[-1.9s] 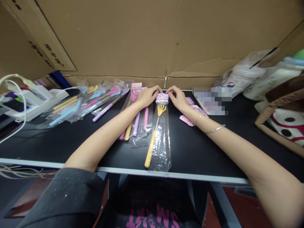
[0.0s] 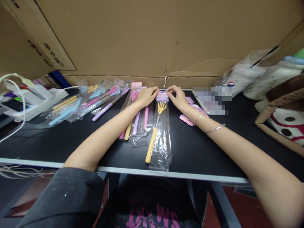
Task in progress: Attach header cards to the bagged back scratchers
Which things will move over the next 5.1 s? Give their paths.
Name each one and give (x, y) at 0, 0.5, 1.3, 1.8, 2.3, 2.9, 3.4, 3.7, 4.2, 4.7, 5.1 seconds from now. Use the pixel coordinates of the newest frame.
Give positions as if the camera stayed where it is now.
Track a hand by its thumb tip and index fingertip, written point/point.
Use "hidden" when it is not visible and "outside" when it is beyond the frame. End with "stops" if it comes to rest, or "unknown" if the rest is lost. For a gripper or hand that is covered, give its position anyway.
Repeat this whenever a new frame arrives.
bagged yellow back scratcher: (159, 132) (159, 132) (160, 132) (160, 133) (160, 133) (160, 133) (160, 133) (160, 134) (159, 139) (157, 144) (157, 145)
left hand: (159, 90)/(159, 94) (159, 91)/(160, 94) (158, 94)/(160, 91) (157, 94)/(160, 93) (157, 95)/(161, 95) stops
right hand: (168, 93)/(166, 93) (168, 93)/(166, 93) (168, 94)/(166, 93) (167, 95)/(165, 95) (168, 96)/(164, 96) (168, 96)/(164, 96) (168, 96)/(164, 96) (168, 96)/(164, 96) (165, 100)/(162, 100) (164, 122)/(157, 122) (163, 134)/(154, 131)

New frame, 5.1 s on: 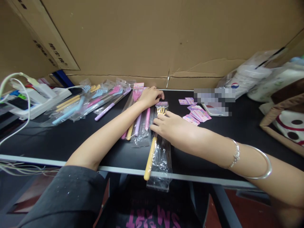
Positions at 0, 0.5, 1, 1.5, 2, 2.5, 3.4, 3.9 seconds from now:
bagged yellow back scratcher: (159, 146) (159, 142) (159, 132) (144, 106) (135, 113) stops
bagged pink back scratcher: (105, 96) (105, 96) (105, 96) (105, 96) (105, 96) (105, 96) (111, 91) (116, 87)
left hand: (158, 98)/(162, 99) (159, 98)/(161, 99) (151, 91)/(152, 92) (131, 91)/(133, 92) (123, 89)/(123, 86) (114, 91)/(110, 88) unknown
right hand: (165, 135)/(156, 132) (157, 129)/(156, 132) (165, 121)/(162, 124) (150, 100)/(145, 103) (146, 105)/(139, 104) (159, 105)/(158, 107) (178, 99)/(176, 100) (177, 99)/(173, 99)

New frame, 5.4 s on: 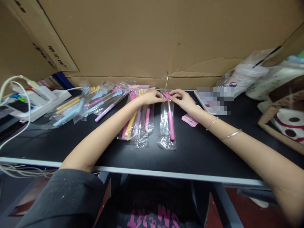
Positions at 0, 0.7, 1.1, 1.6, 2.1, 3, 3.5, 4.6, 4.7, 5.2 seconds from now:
bagged pink back scratcher: (168, 120) (169, 123) (170, 131) (170, 133) (171, 134) (172, 136) (172, 136) (174, 137) stops
pink header card with white back: hidden hidden (182, 102) (182, 102) (173, 99) (174, 90) (173, 91) (174, 92) (174, 92) (171, 93)
left hand: (166, 99)/(163, 102) (165, 102)/(166, 99) (163, 100)/(165, 101) (161, 101)/(164, 99) (159, 101)/(161, 98) (159, 94)/(163, 95) (159, 95)/(164, 92) (163, 95)/(166, 92) stops
right hand: (167, 97)/(170, 95) (173, 98)/(173, 97) (181, 100)/(182, 98) (178, 104)/(180, 100) (170, 97)/(173, 95) (176, 94)/(175, 95) (174, 95)/(176, 93) (172, 94)/(176, 90) (172, 94)/(175, 90) (172, 94)/(172, 91)

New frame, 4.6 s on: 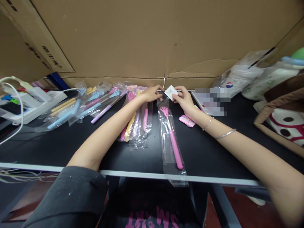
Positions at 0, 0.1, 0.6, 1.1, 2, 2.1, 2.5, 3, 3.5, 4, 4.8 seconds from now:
bagged pink back scratcher: (171, 137) (171, 137) (172, 136) (173, 137) (172, 136) (172, 136) (172, 134) stops
pink header card with white back: (171, 92) (171, 93) (169, 93) (166, 89) (165, 93) (165, 93) (165, 93) (165, 92) (164, 92) stops
right hand: (170, 95)/(173, 90) (170, 95)/(173, 90) (170, 94)/(170, 91) (167, 91)/(167, 85) (166, 94)/(164, 89) (166, 94)/(163, 89) (165, 93)/(166, 89) (164, 91)/(168, 88) (163, 94)/(167, 88) (164, 92)/(166, 89) (162, 92)/(165, 93)

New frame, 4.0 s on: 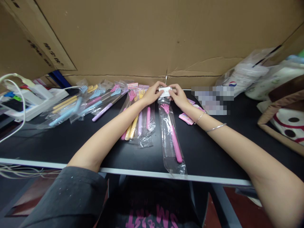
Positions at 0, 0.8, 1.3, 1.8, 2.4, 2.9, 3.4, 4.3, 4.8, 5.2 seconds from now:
bagged pink back scratcher: (172, 131) (172, 132) (172, 132) (172, 132) (172, 135) (173, 137) (174, 138) (173, 137) (172, 135) (172, 133)
pink header card with white back: (165, 92) (164, 93) (165, 95) (164, 96) (164, 99) (164, 101) (165, 101) (164, 102) (164, 100) (163, 99)
right hand: (165, 91)/(168, 88) (163, 91)/(167, 92) (165, 94)/(166, 91) (165, 93)/(166, 92) (164, 93)/(165, 92) (165, 94)/(165, 92) (167, 97)/(165, 89) (165, 96)/(166, 90) stops

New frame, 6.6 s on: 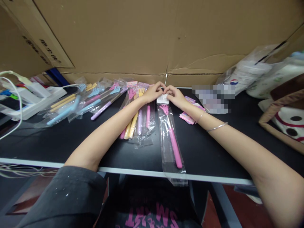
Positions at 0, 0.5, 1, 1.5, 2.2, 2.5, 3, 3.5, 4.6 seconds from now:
left hand: (161, 93)/(165, 90) (162, 96)/(165, 94) (161, 98)/(165, 97) (163, 94)/(166, 96) (163, 95)/(165, 96) (162, 97)/(165, 95) (162, 97)/(166, 95) stops
right hand: (167, 98)/(165, 93) (168, 95)/(167, 90) (166, 95)/(165, 92) (163, 94)/(162, 96) (163, 93)/(161, 96) (162, 95)/(160, 95) (163, 92)/(162, 96) (164, 95)/(162, 97) (165, 91)/(163, 96)

